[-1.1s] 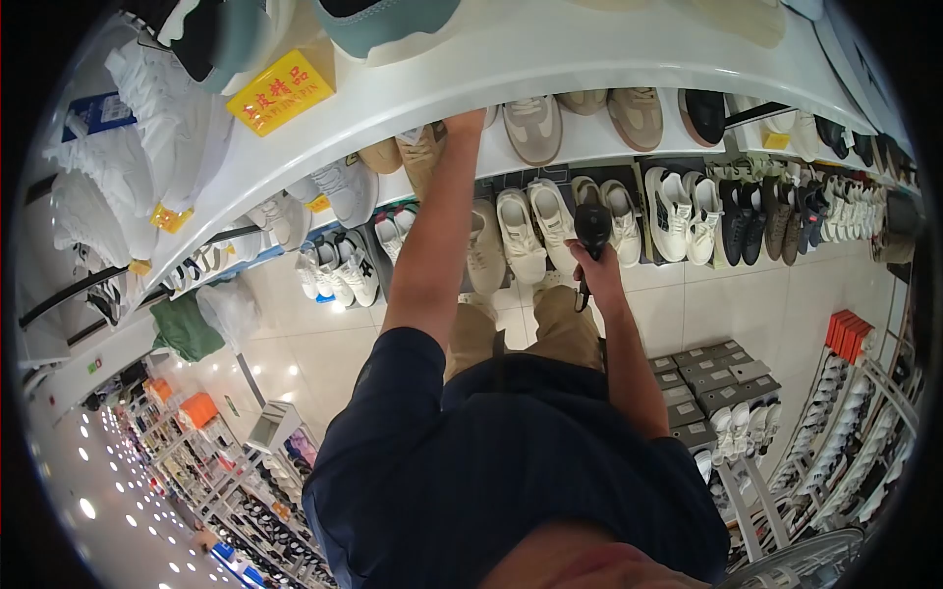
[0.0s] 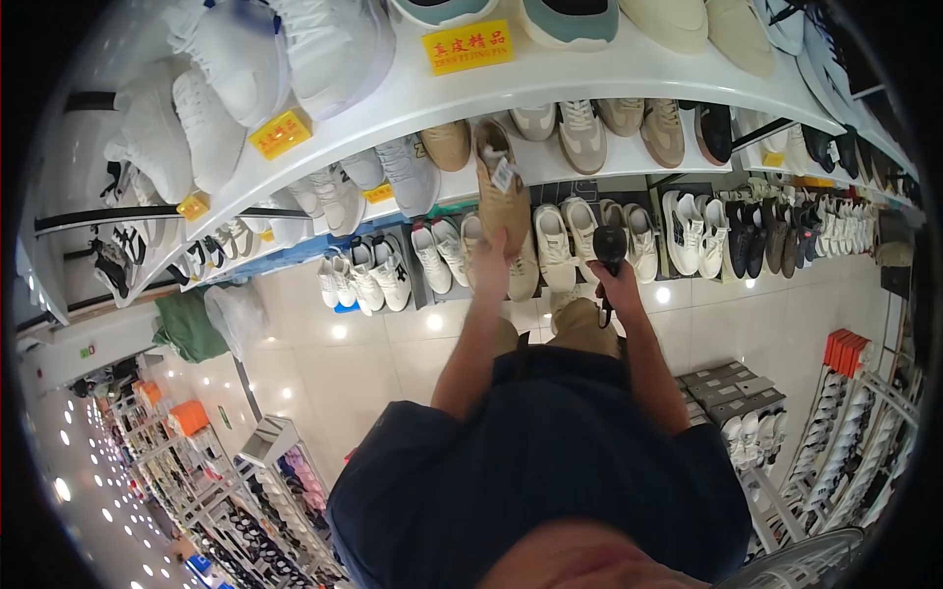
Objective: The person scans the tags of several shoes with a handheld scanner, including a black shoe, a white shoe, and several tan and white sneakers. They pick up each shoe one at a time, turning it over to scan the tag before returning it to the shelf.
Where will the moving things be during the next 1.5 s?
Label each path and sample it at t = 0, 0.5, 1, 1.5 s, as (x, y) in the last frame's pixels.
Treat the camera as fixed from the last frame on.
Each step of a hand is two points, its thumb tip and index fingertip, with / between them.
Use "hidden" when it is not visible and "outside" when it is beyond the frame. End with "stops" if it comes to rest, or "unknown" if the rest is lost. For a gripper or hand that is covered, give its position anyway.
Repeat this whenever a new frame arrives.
tan sneaker with brown stripes: (501, 191) (499, 328) (479, 372) (507, 390)
black handheld scanner: (610, 249) (597, 274) (620, 333) (632, 370)
left hand: (499, 231)/(501, 228) (453, 362)/(451, 347) (431, 402)/(426, 377) (455, 399)/(485, 393)
right hand: (594, 263)/(594, 264) (570, 291)/(574, 284) (577, 339)/(592, 319) (578, 378)/(610, 341)

